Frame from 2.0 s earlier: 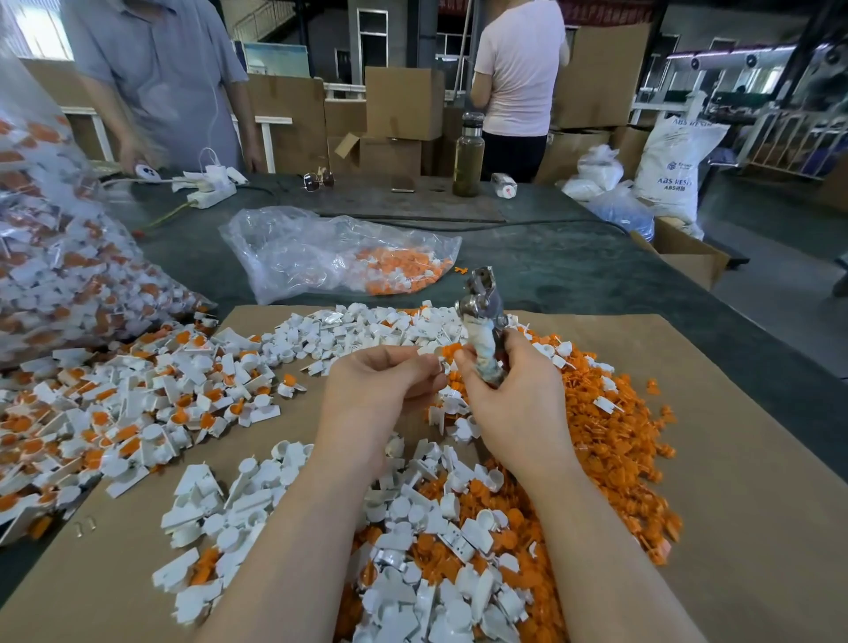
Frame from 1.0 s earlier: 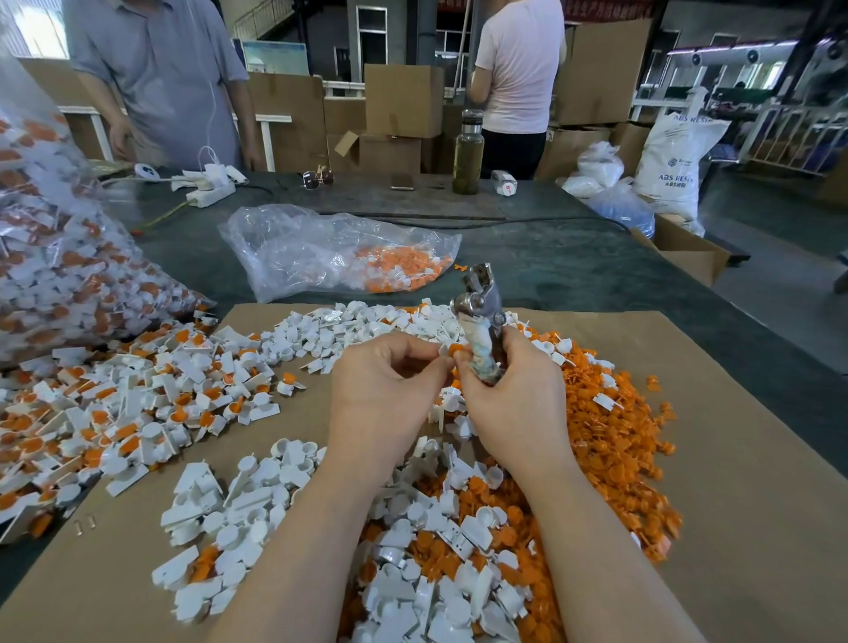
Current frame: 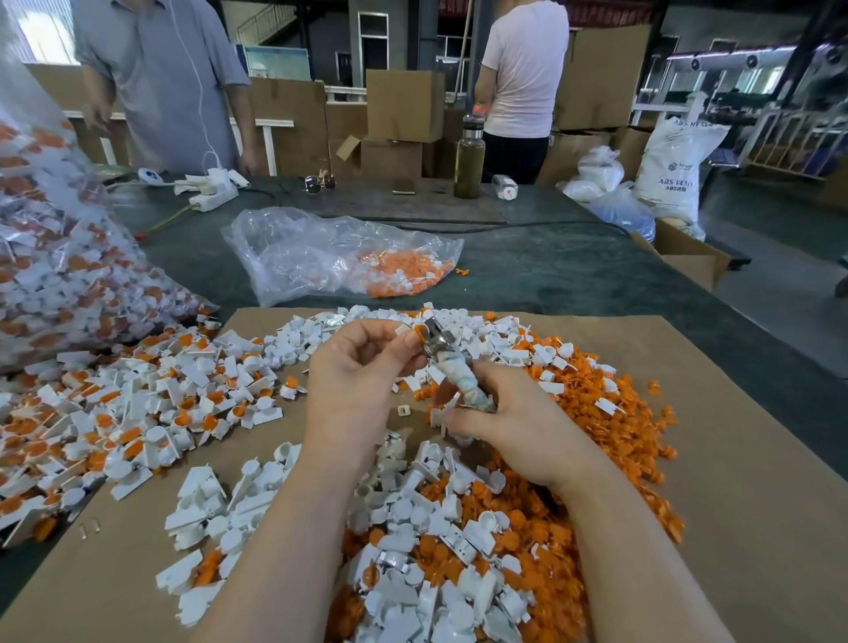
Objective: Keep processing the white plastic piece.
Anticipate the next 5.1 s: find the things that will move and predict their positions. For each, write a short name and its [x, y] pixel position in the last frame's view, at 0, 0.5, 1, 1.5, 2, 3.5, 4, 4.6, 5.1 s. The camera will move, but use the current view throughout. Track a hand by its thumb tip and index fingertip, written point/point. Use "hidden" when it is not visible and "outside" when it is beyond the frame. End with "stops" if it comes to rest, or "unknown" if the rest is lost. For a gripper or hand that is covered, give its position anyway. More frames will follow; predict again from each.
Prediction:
red-handled pliers wrapped in tape: [461, 378] [457, 381] [462, 376] [462, 373] [428, 363] [464, 322] [460, 321] [463, 314] [468, 308]
small white plastic piece: [409, 331] [407, 333] [242, 347] hidden hidden hidden hidden hidden hidden
left hand: [413, 334]/[411, 335] [412, 338]/[407, 335] [242, 350]/[251, 338] [385, 341]/[383, 326] [443, 374]/[431, 352] [381, 399]/[385, 372] [393, 390]/[394, 391] [434, 367]/[424, 359] [443, 361]/[434, 350]
right hand: [434, 410]/[439, 398] [447, 410]/[433, 408] [448, 400]/[452, 392] [448, 399]/[460, 395] [434, 417]/[435, 359] [454, 367]/[464, 379] [452, 361]/[462, 379] [450, 357]/[457, 365] [453, 352]/[464, 361]

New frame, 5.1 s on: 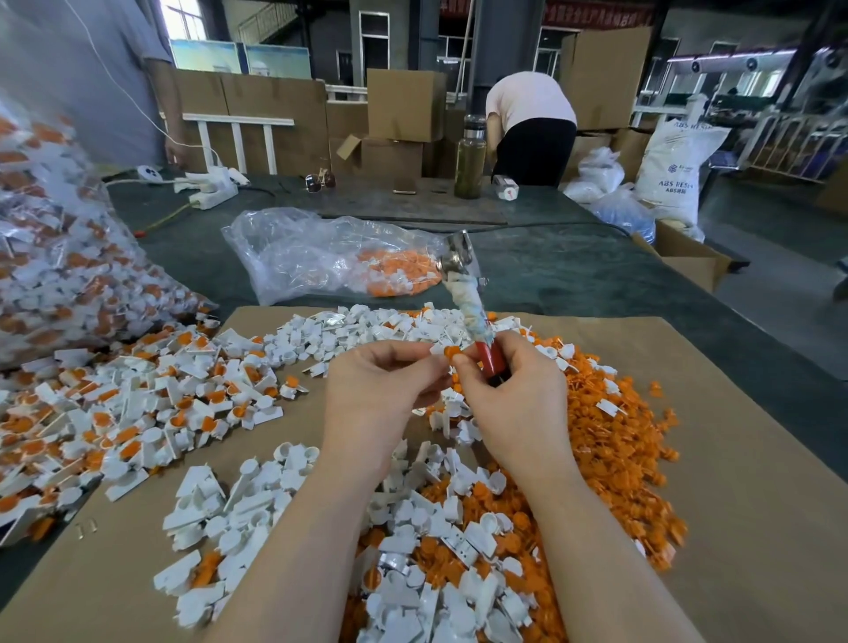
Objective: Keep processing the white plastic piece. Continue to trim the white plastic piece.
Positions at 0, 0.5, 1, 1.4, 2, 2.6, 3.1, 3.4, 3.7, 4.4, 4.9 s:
red-handled pliers wrapped in tape: [470, 308] [466, 309] [454, 314] [455, 346] [443, 351] [465, 308] [439, 351] [430, 361] [425, 363] [506, 314] [501, 318]
small white plastic piece: [436, 350] [438, 349] [432, 350] [390, 325] [382, 321] [437, 348] [382, 324] [370, 318] [368, 319] hidden hidden
small orange plastic cap: [452, 353] [449, 351] [445, 353] [396, 325] [391, 322] [447, 349] [393, 324] [379, 318] [376, 319] hidden hidden
left hand: [445, 360]/[436, 350] [446, 355]/[438, 346] [439, 350]/[430, 349] [389, 328]/[391, 330] [382, 324]/[384, 324] [441, 345]/[437, 347] [383, 326]/[389, 326] [370, 321]/[376, 321] [368, 322]/[374, 322] [211, 361]/[215, 343] [386, 373]/[399, 357]
right hand: [454, 352]/[465, 360] [450, 350]/[461, 356] [447, 356]/[454, 360] [450, 408]/[445, 395] [433, 409]/[437, 398] [447, 349]/[463, 370] [428, 400]/[443, 381] [428, 415]/[446, 404] [444, 413]/[434, 413] [500, 357]/[498, 372] [491, 358]/[495, 372]

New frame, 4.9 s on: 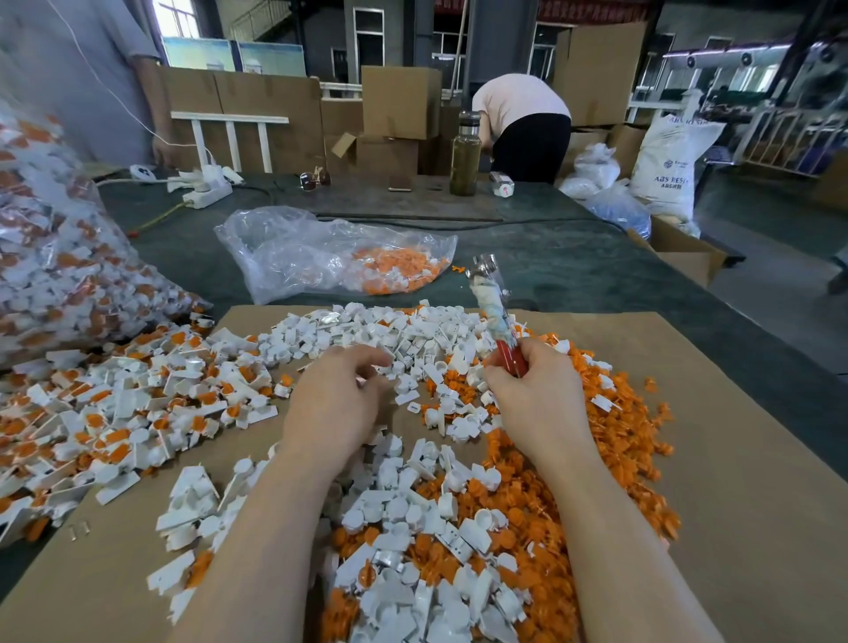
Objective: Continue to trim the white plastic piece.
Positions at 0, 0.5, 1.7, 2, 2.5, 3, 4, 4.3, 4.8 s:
red-handled pliers wrapped in tape: [496, 316] [484, 346] [441, 400] [435, 406] [466, 329] [469, 307] [464, 308] [452, 314] [461, 342]
small white plastic piece: hidden hidden [364, 355] [337, 351] [386, 352] [422, 360] [438, 357] [432, 355] [398, 335]
small orange plastic cap: hidden hidden hidden hidden hidden [444, 356] [450, 353] [444, 355] [408, 332]
left hand: [381, 372]/[393, 356] [404, 397]/[402, 377] [364, 349]/[364, 346] [340, 345]/[344, 340] [400, 350]/[389, 351] [430, 367]/[424, 366] [443, 360]/[446, 365] [443, 355]/[435, 363] [404, 337]/[399, 342]
right hand: [486, 355]/[490, 369] [490, 378]/[497, 391] [457, 431]/[473, 429] [458, 435]/[470, 430] [463, 372]/[470, 377] [449, 352]/[454, 348] [445, 347]/[461, 358] [445, 357]/[450, 359] [453, 403]/[447, 388]

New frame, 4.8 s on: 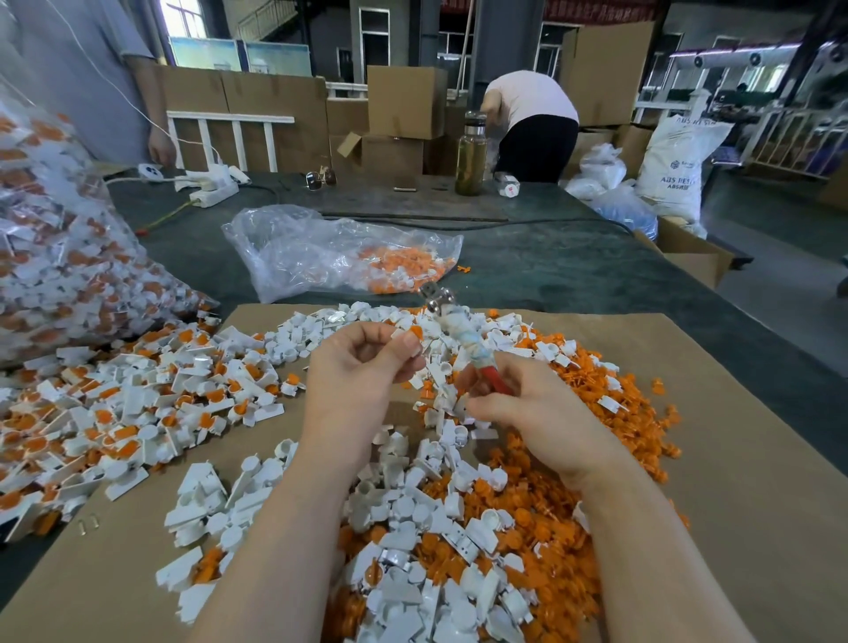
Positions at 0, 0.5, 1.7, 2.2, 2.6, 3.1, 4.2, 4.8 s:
red-handled pliers wrapped in tape: [468, 342] [454, 367] [510, 344] [482, 386] [475, 393] [481, 344] [481, 311] [464, 315]
small white plastic piece: [405, 334] [392, 327] [221, 355] hidden hidden hidden hidden hidden
left hand: [411, 337]/[406, 341] [395, 330]/[394, 331] [217, 360]/[220, 347] [360, 338]/[361, 336] [445, 415]/[434, 403] [417, 392]/[428, 380] [452, 361]/[442, 356] [453, 355]/[439, 356]
right hand: [460, 403]/[454, 388] [454, 431]/[452, 407] [507, 377]/[517, 397] [490, 425]/[510, 424] [492, 421]/[506, 417] [480, 377]/[491, 391] [457, 346]/[472, 349] [455, 356]/[459, 354]

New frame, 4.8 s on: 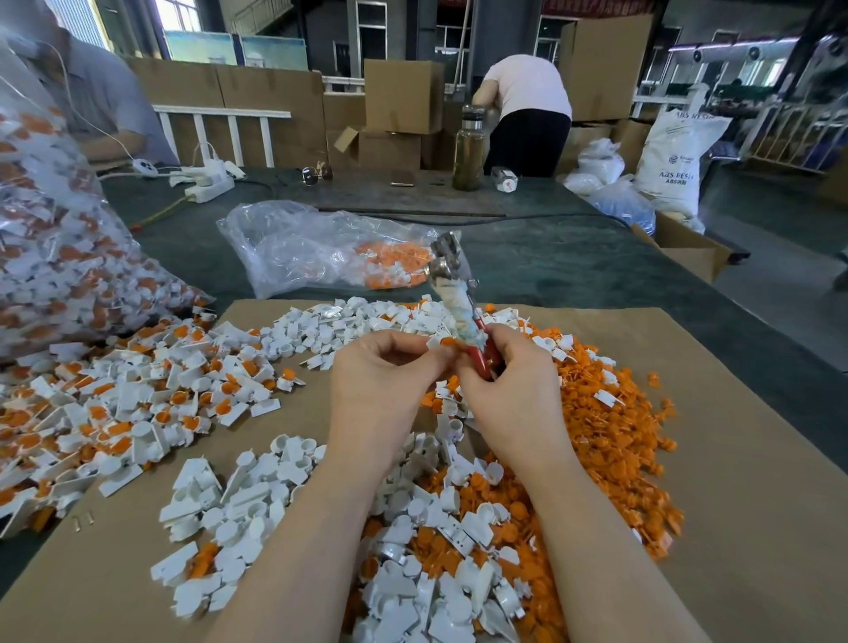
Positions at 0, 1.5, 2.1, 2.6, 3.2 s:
red-handled pliers wrapped in tape: [460, 308] [443, 359] [454, 359] [511, 359] [513, 371]
small white plastic piece: [436, 342] [384, 316] [212, 331] hidden hidden
small orange plastic cap: [448, 343] [394, 315] hidden hidden hidden
left hand: [448, 347]/[435, 349] [387, 321]/[389, 320] [212, 331]/[221, 317] [174, 333]/[201, 311] [330, 259]/[368, 283]
right hand: [451, 348]/[455, 347] [451, 419]/[443, 413] [462, 393]/[472, 392] [500, 381]/[538, 386] [488, 390]/[572, 356]

